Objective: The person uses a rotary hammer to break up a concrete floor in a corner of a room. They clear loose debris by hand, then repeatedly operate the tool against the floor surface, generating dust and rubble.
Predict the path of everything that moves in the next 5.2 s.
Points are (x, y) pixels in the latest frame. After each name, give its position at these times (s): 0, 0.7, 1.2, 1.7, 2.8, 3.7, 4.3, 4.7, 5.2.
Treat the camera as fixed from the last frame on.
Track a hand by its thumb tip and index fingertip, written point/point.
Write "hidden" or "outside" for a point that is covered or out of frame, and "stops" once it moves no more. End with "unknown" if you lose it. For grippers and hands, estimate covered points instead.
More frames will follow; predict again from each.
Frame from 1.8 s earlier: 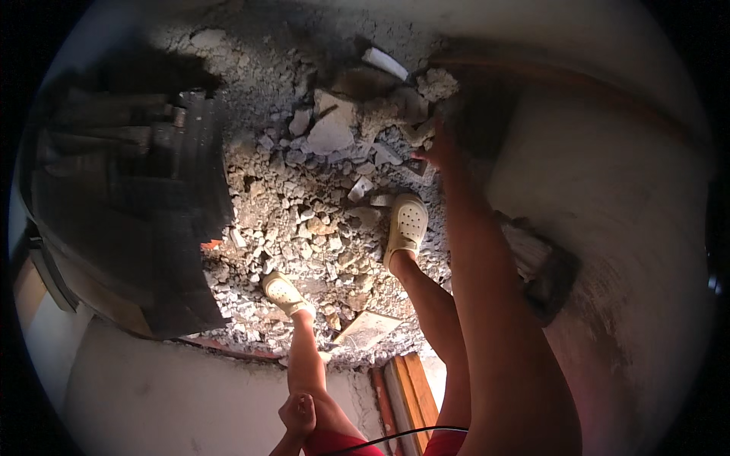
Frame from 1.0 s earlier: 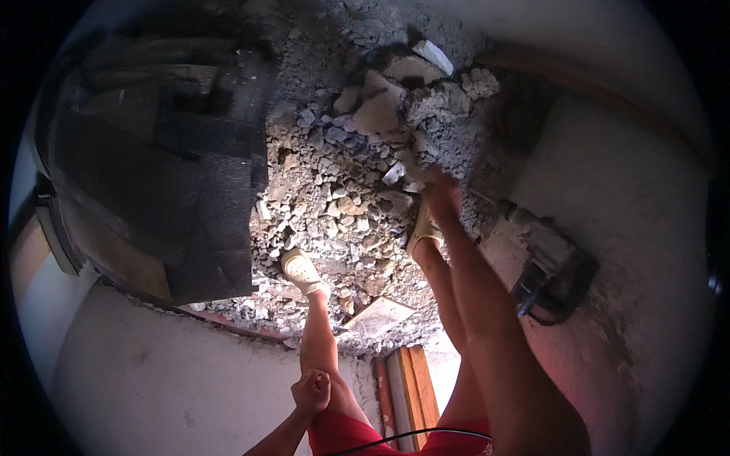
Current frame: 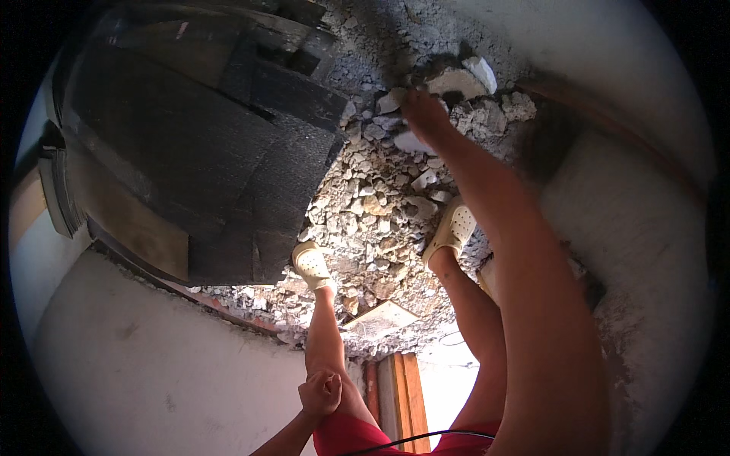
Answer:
flat angular concrete slab: (415, 135) (306, 231) hidden hidden hidden hidden hidden hidden hidden
small gray concrete chunk: hidden (406, 112) (410, 116) (386, 156) hidden hidden hidden hidden hidden
round lumpy concrete chunk: (518, 107) (518, 107) (518, 107) (518, 107) (518, 107) (518, 107) (518, 107) (502, 105) (480, 102)
left hand: (337, 376)/(333, 379) (329, 377)/(326, 380) (341, 376)/(337, 380) (335, 372)/(332, 375) (348, 376)/(344, 378) (334, 382)/(331, 384) (343, 374)/(340, 379) stops
right hand: (415, 115)/(413, 108) (297, 252)/(305, 211) (417, 145)/(417, 132) (370, 177)/(377, 153) (440, 110)/(425, 89) (285, 255)/(291, 230) (461, 136)/(461, 97) (476, 133)/(488, 101) (474, 117)/(491, 103)

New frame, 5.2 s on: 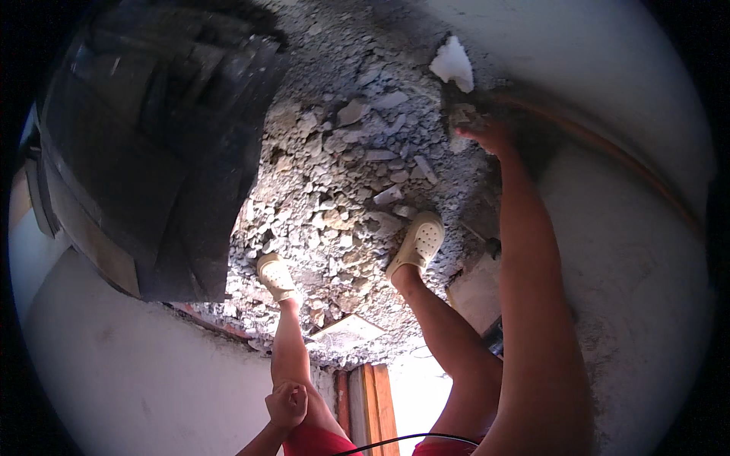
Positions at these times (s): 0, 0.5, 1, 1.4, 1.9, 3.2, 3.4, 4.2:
round lumpy concrete chunk: (464, 119) (454, 139) (280, 236) hidden hidden hidden hidden hidden
small flat tan concrete piece: (352, 113) (352, 113) (352, 113) (354, 114) (355, 116) (309, 189) hidden hidden
white plaster piece: (453, 64) (453, 64) (453, 64) (453, 64) (453, 64) (453, 64) (453, 64) (326, 179)
left hand: (303, 388)/(300, 392) (293, 392)/(290, 394) (292, 390)/(289, 392) (300, 390)/(297, 393) (289, 387)/(287, 391) (283, 387)/(280, 389) (286, 385)/(282, 387) (292, 378)/(288, 382)
right hand: (456, 133)/(478, 120) (456, 153)/(475, 138) (272, 247)/(290, 214) (349, 142)/(340, 96) (351, 139)/(362, 102) (296, 198)/(322, 177) (244, 267)/(254, 225) (316, 186)/(332, 178)

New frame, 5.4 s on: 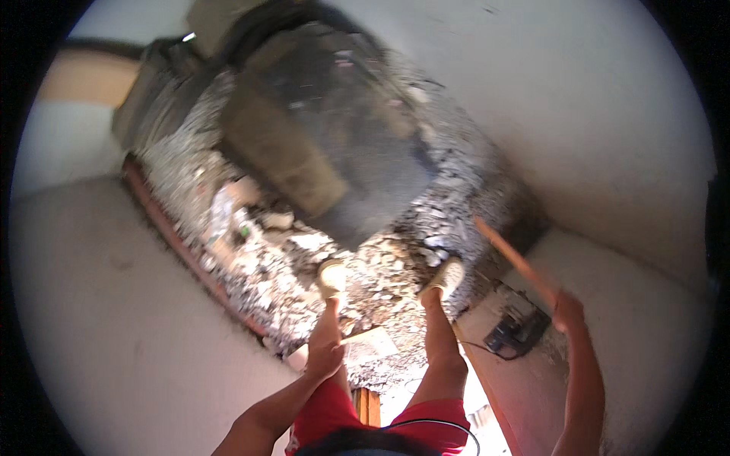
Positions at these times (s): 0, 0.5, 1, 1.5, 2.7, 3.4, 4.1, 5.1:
long reddish wooden strip: (525, 268) (251, 268) (217, 235) hidden hidden hidden hidden hidden
pointed reddish wooden strip: hidden (240, 169) (279, 214) stops
left hand: (342, 348)/(338, 347) (279, 345)/(280, 346) (281, 318)/(286, 319) (392, 338)/(371, 321) outside/(550, 452) unknown
right hand: (557, 314)/(558, 300) (297, 289)/(321, 289) (303, 333)/(307, 333) (412, 423)/(412, 405) (351, 435)/(349, 432) (436, 401)/(434, 398) (445, 381)/(443, 378) (433, 411)/(427, 410)

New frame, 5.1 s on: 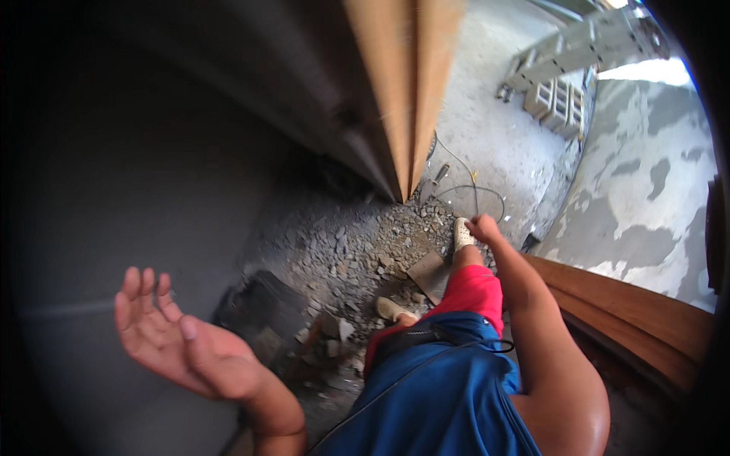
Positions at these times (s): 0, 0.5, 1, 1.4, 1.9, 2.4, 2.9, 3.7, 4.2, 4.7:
gray and black rotary hammer: (344, 179) (344, 179) (344, 179) (344, 179) (344, 179) (344, 179) (344, 179) (336, 194) (315, 198) (323, 199)
left hand: (163, 331)/(101, 287) (200, 390)/(177, 373) (364, 365)/(344, 363) (342, 335)/(332, 335) (314, 324)/(311, 322) (318, 337)/(317, 332) (189, 238)/(191, 215) (194, 258)/(204, 248) (330, 219)/(345, 224) (322, 204)/(338, 200)
right hand: (466, 228)/(472, 231) (394, 230)/(399, 229) (357, 173)/(358, 166) (361, 169)/(368, 159) (360, 174)/(370, 153) (354, 179)/(357, 163) (325, 189)/(331, 175) (326, 189)/(340, 186) (301, 193)/(309, 194) (302, 188)/(309, 190)

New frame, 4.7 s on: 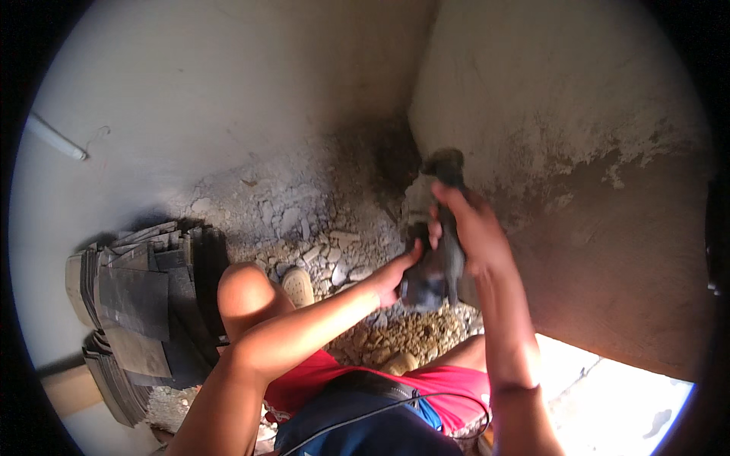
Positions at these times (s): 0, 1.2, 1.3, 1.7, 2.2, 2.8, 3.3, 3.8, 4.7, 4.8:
gray and black rotary hammer: (433, 237) (341, 214) (342, 218) (350, 207) (354, 212) (354, 215) (357, 215) (353, 217) (357, 210) (356, 210)
left hand: (412, 238)/(436, 252) (330, 243)/(311, 215) (327, 245)/(309, 215) (336, 234)/(321, 210) (340, 235)/(323, 209) (341, 241)/(323, 213) (341, 242)/(320, 222) (338, 244)/(316, 227) (348, 240)/(322, 222) (347, 240)/(322, 221)
right hand: (435, 190)/(433, 202) (368, 231)/(364, 235) (369, 234)/(362, 237) (382, 222)/(376, 224) (385, 226)/(381, 230) (382, 234)/(378, 237) (382, 235)/(378, 238) (378, 238)/(374, 240) (389, 227)/(383, 231) (388, 227)/(383, 231)

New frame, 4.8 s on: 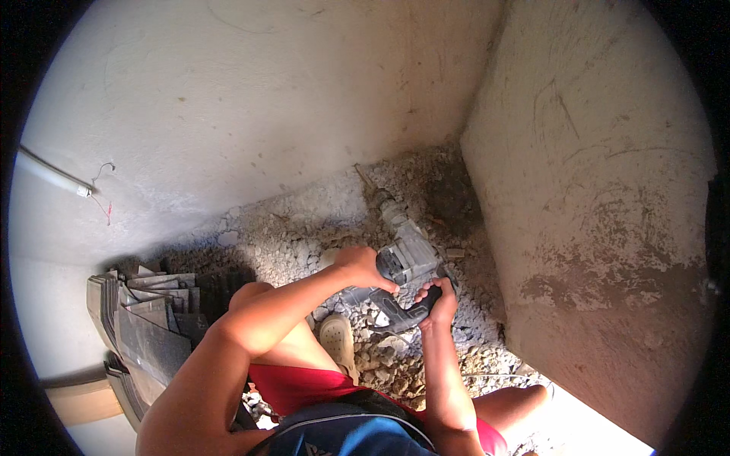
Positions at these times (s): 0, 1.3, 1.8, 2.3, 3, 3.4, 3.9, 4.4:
gray and black rotary hammer: (407, 262) (420, 239) (419, 242) (422, 272) (413, 267) (405, 270) stops
left hand: (395, 293)/(365, 267) (413, 271)/(383, 253) (411, 278)/(385, 246) (406, 306)/(386, 270) (395, 296)/(372, 261) (390, 299)/(367, 268) stops
right hand: (440, 276)/(434, 281) (459, 243)/(453, 248) (446, 251)/(441, 253) (452, 291)/(446, 292) (437, 285)/(431, 285) (431, 291)/(424, 294) stops

